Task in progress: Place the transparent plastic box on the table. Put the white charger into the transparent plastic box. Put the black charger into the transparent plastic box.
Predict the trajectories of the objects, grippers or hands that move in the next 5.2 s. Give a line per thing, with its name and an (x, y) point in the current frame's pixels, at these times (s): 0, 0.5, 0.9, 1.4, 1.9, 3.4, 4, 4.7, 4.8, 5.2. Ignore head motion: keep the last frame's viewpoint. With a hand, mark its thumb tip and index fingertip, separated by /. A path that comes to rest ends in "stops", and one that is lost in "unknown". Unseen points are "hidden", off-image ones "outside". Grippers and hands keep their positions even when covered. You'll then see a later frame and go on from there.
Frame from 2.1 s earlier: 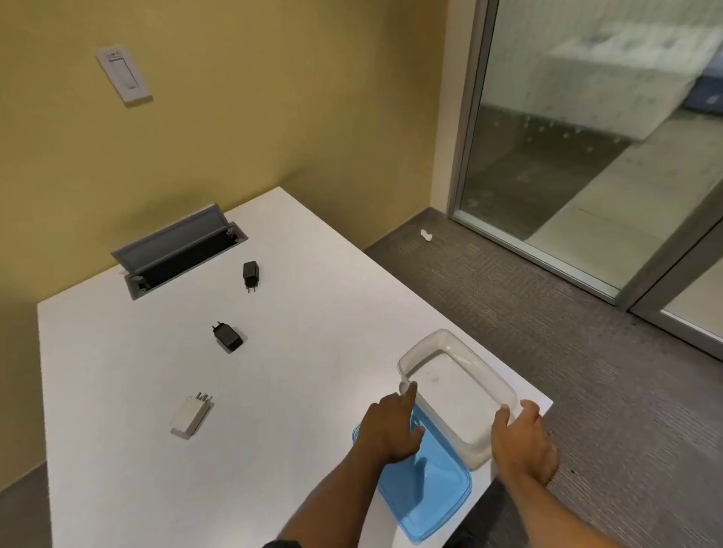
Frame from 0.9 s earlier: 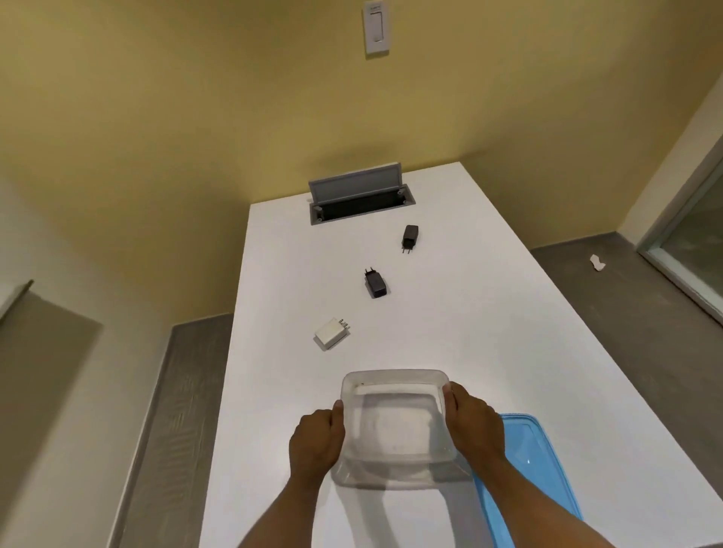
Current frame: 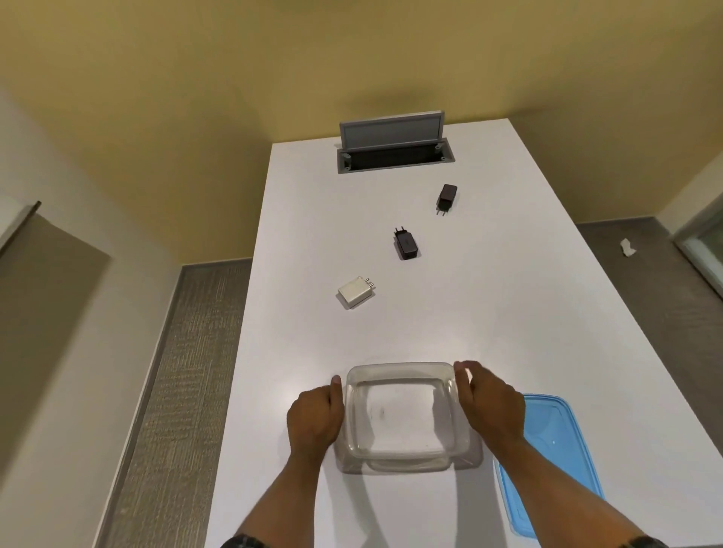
white charger: (356, 292) (356, 292) (356, 292) (353, 286) (364, 297) (372, 415) (371, 412) (372, 421) stops
left hand: (331, 377)/(331, 414) (325, 363)/(307, 341) (320, 369)/(304, 346) (320, 367)/(305, 344) (321, 369)/(304, 346) (358, 474)/(348, 371) (373, 467)/(354, 375) (347, 345)/(327, 318) (347, 339)/(329, 312) (357, 320)/(342, 297)
right hand: (461, 365)/(464, 366) (398, 318)/(403, 302) (355, 315)/(366, 285) (335, 293)/(348, 279) (354, 309)/(353, 304) (368, 431)/(371, 398) (361, 409)/(372, 396) (396, 313)/(410, 285) (398, 309)/(414, 282) (405, 297)/(410, 267)

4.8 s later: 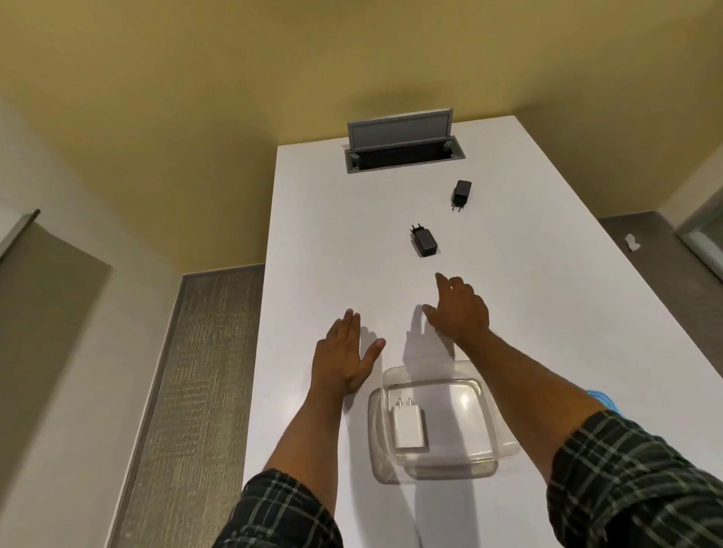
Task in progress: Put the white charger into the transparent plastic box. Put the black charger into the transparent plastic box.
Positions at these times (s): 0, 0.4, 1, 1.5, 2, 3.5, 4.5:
black charger: (424, 241) (424, 241) (424, 241) (427, 239) (433, 262) (432, 398) (431, 424)
left hand: (378, 337)/(354, 311) (383, 318)/(365, 295) (378, 314)/(366, 298) (381, 305)/(372, 287) (377, 309)/(368, 289) (431, 459)/(399, 351) (422, 384)/(388, 329)
right hand: (427, 305)/(442, 277) (430, 294)/(433, 263) (421, 299)/(419, 257) (430, 289)/(422, 248) (435, 280)/(432, 276) (439, 420)/(428, 383) (431, 395)/(434, 380)

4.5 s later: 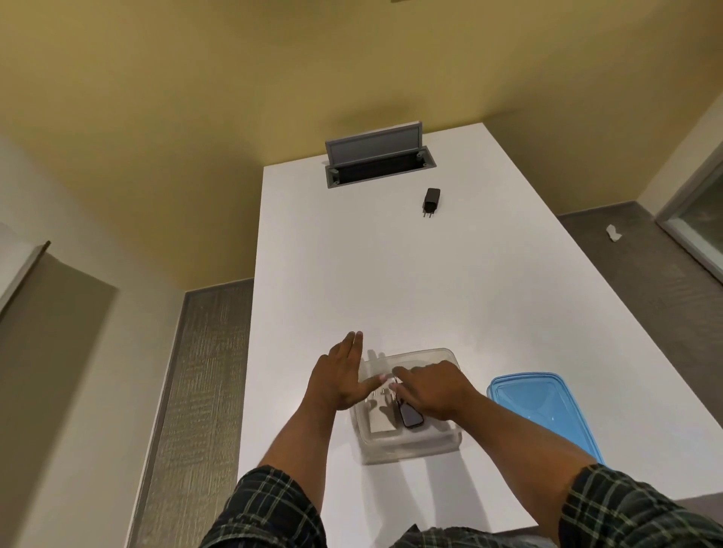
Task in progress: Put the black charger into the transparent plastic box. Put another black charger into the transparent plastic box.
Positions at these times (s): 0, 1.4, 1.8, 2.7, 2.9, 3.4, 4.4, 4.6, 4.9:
black charger: (432, 200) (432, 200) (432, 200) (432, 200) (432, 198) (421, 204) (422, 226) (432, 241) (447, 267)
left hand: (385, 375)/(357, 330) (408, 300)/(393, 279) (406, 277)/(397, 259) (407, 257)/(403, 238) (407, 257)/(403, 238) (407, 258)/(403, 238) (406, 256)/(404, 240) (401, 272)/(399, 252) (400, 303)/(400, 274)
right hand: (393, 383)/(398, 371) (441, 290)/(439, 266) (424, 257)/(439, 244) (413, 219)/(425, 201) (411, 215)/(424, 204) (419, 214)/(419, 207) (433, 239)/(429, 226) (443, 255)/(438, 243) (463, 280)/(456, 259)

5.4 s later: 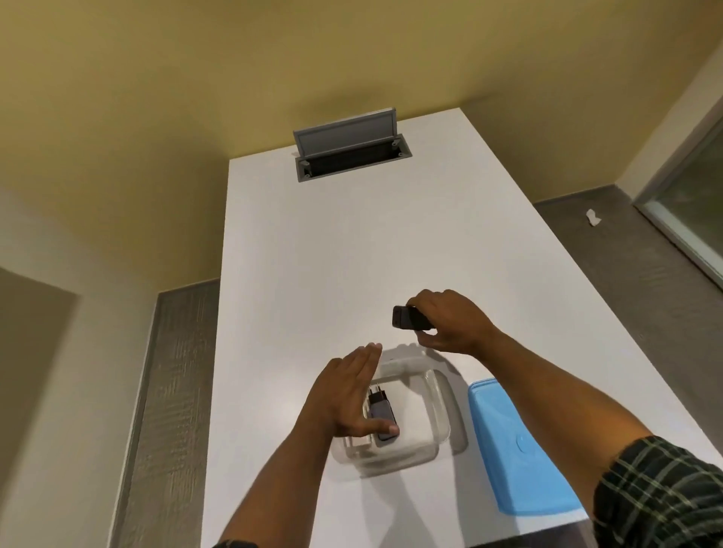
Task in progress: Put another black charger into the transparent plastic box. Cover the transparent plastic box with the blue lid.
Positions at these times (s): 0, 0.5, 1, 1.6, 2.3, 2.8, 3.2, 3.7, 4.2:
black charger: (410, 318) (406, 400) (418, 425) (416, 419) (412, 407) stops
blue plastic lid: (522, 445) (522, 445) (522, 445) (522, 445) (510, 439) (518, 443) (523, 411) (506, 333) (440, 312)
left hand: (399, 424)/(377, 345) (373, 467)/(362, 361) (370, 462)/(361, 357) (369, 465)/(361, 358) (455, 396)/(446, 346) (496, 434)/(485, 417) (511, 430)/(504, 393) (481, 295)/(486, 312) (396, 310)/(401, 300)
right hand: (424, 331)/(414, 310) (430, 396)/(413, 387) (414, 410)/(411, 407) (416, 398)/(408, 392) (535, 400)/(541, 383) (575, 424)/(575, 409) (587, 397)/(582, 388) (553, 326)/(553, 317) (489, 331)/(494, 318)

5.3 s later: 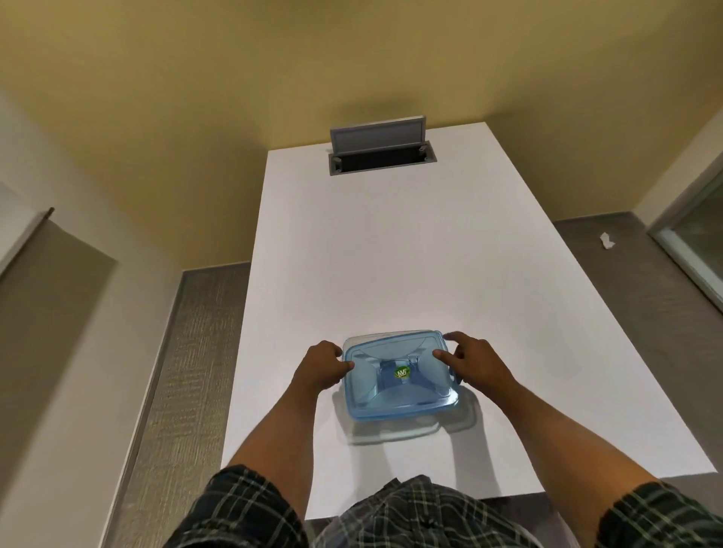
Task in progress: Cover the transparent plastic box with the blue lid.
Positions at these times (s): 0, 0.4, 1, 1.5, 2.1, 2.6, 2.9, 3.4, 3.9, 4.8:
left hand: (351, 363)/(339, 361) (351, 361)/(339, 356) (349, 359)/(339, 366) (351, 353)/(343, 349) (346, 349)/(339, 345) (353, 364)/(347, 338) (370, 407)/(349, 340) (363, 414)/(348, 347) (364, 413)/(346, 339) (372, 410)/(351, 337)
right hand: (437, 352)/(442, 338) (434, 348)/(439, 329) (439, 340)/(447, 324) (446, 339)/(443, 335) (440, 343)/(437, 329) (429, 354)/(436, 327) (419, 357)/(428, 325) (441, 404)/(425, 323) (443, 404)/(424, 323) (452, 399)/(429, 316)

